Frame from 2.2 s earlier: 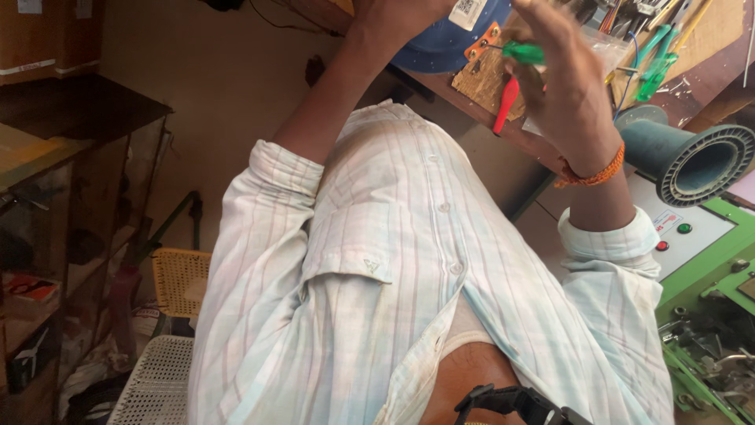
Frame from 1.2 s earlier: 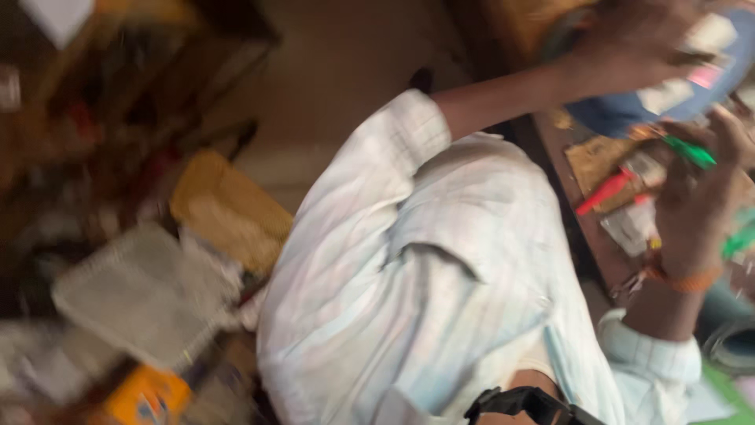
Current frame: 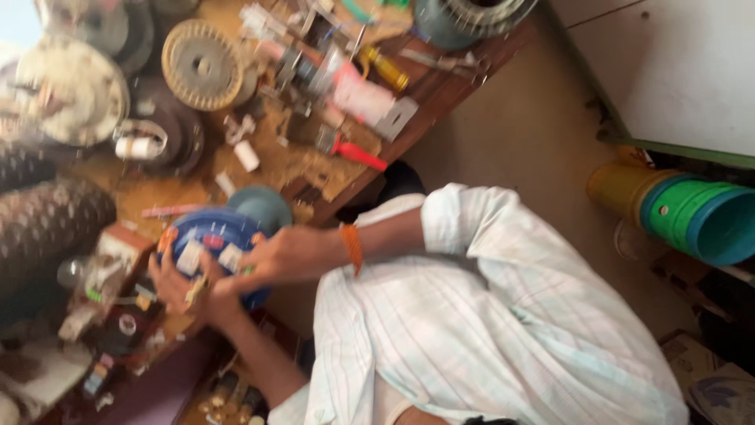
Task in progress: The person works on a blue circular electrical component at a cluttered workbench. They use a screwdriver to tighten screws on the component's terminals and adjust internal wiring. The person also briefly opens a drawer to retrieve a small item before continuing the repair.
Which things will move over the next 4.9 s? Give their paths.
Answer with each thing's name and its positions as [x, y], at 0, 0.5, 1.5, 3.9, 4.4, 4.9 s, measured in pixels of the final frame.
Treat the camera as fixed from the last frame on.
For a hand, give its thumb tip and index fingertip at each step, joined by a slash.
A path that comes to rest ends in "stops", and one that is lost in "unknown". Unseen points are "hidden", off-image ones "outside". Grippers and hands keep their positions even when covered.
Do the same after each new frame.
blue circular fan motor: [212, 254] [210, 271] [250, 198] hidden hidden hidden
small green-handled screwdriver: [248, 270] [244, 313] [264, 237] hidden [341, 412] [345, 373]
wooden drawer: hidden hidden hidden [130, 405] [134, 421] [134, 421]
left hand: [198, 249]/[162, 250] [198, 260]/[164, 260] [214, 221]/[164, 228] [183, 360]/[184, 359] [212, 386]/[198, 384] outside/[161, 420]
right hand: [259, 269]/[219, 290] [259, 316]/[230, 336] [278, 239]/[240, 245] unknown

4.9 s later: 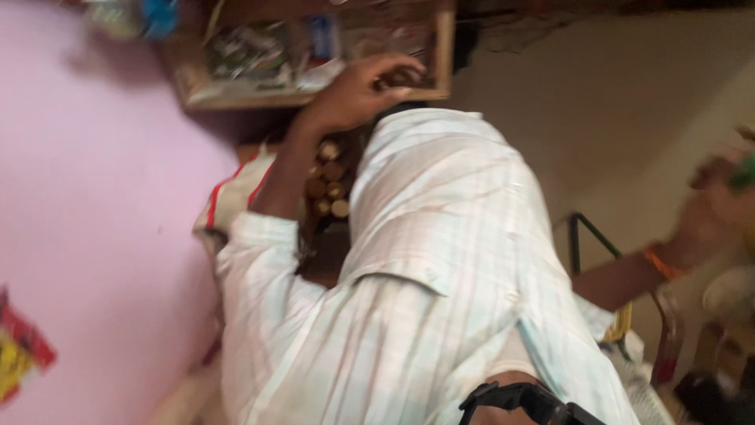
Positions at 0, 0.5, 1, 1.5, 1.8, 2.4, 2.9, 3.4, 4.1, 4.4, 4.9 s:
small green-handled screwdriver: [743, 174] [512, 196] [588, 177] [525, 199] [526, 197] [545, 184] [554, 177] [531, 194] [549, 175] [558, 165] [573, 119]
folded wad of banknotes: hidden hidden hidden hidden hidden hidden hidden hidden [435, 143] [447, 122] [479, 101]
left hand: [400, 91]/[408, 66] [392, 122]/[389, 108] [441, 130]/[435, 121] [433, 139]/[423, 126] [394, 316]/[434, 315] [376, 331]/[378, 298] [378, 299]/[372, 277] [386, 288]/[385, 263] [408, 160]/[419, 148] [418, 128]/[434, 124] [456, 105]/[466, 101]
right hand: [706, 151]/[732, 150] [498, 192]/[500, 190] [579, 168]/[574, 163] [519, 190]/[514, 187] [518, 187]/[513, 184] [529, 174]/[525, 169] [539, 168]/[534, 163] [515, 188]/[515, 184] [520, 176]/[520, 168] [536, 161]/[539, 149] [557, 123]/[541, 108]

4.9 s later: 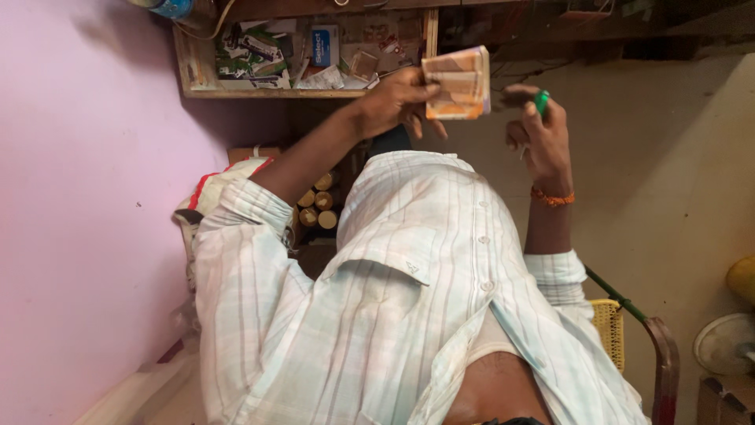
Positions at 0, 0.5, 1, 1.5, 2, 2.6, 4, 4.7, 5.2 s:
small green-handled screwdriver: [541, 103] [572, 244] [407, 209] [369, 127] [348, 25] [624, 115] outside outside outside
folded wad of banknotes: [457, 84] [526, 214] [374, 184] [338, 73] outside hidden hidden hidden hidden
left hand: [435, 84]/[445, 87] [418, 66]/[436, 68] outside outside outside outside outside outside outside
right hand: [527, 106]/[513, 96] [517, 217]/[516, 183] [414, 191]/[378, 163] [402, 87]/[354, 52] outside [613, 97]/[604, 87] outside outside outside

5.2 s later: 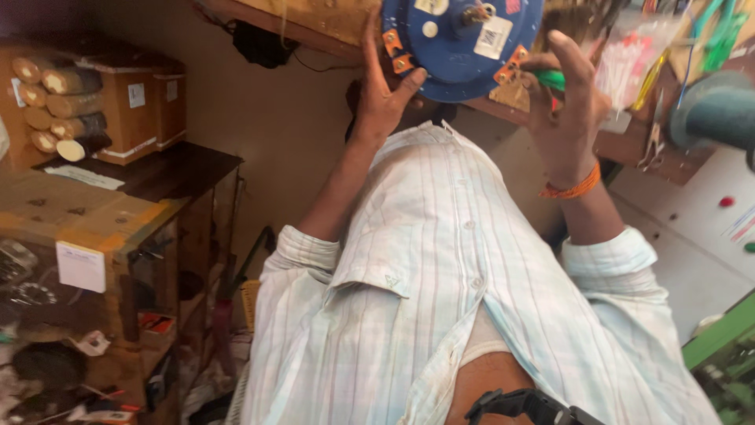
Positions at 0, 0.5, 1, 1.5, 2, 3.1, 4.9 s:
blue circular fan motor: [462, 29] [477, 7] [473, 10] [470, 12] [479, 7] [470, 20] [451, 7]
small green-handled screwdriver: [545, 79] [450, 39] [438, 45] [434, 41] [402, 53] [556, 13] hidden
left hand: [424, 74]/[375, 10] [396, 52]/[389, 27] [396, 59]/[398, 34] [400, 66]/[395, 31] [421, 73]/[391, 20] [452, 22]/outside outside
right hand: [527, 71]/[554, 39] [434, 42]/[462, 3] [420, 52]/[428, 26] [415, 49]/[424, 23] [391, 56]/[367, 9] [600, 88]/[602, 77] outside

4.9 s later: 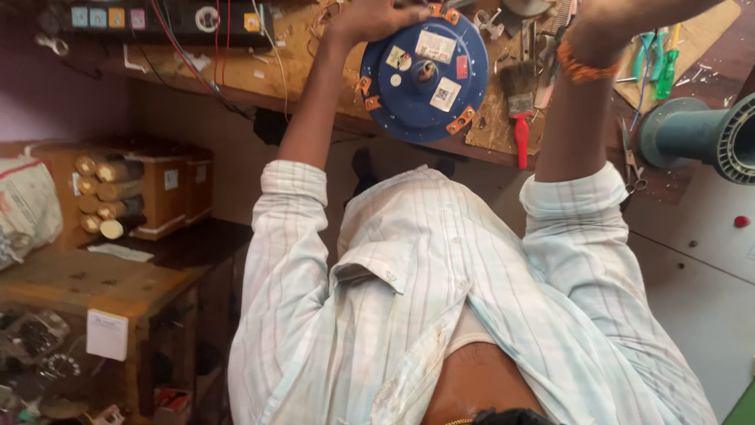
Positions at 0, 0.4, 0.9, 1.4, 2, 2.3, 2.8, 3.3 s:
blue circular fan motor: [422, 76] [425, 78] [422, 68] [427, 65] [428, 69] [431, 81] [434, 91] [443, 95]
long yellow-handled screwdriver: hidden outside outside outside outside [621, 22] [621, 117] [628, 164]
left hand: [431, 10]/[427, 4] [434, 17]/[445, 1] [429, 97]/[436, 45] [447, 80]/[451, 63] [457, 74]/[437, 65] [431, 79]/[424, 69] [465, 131]/[468, 113] [479, 133]/[480, 119]

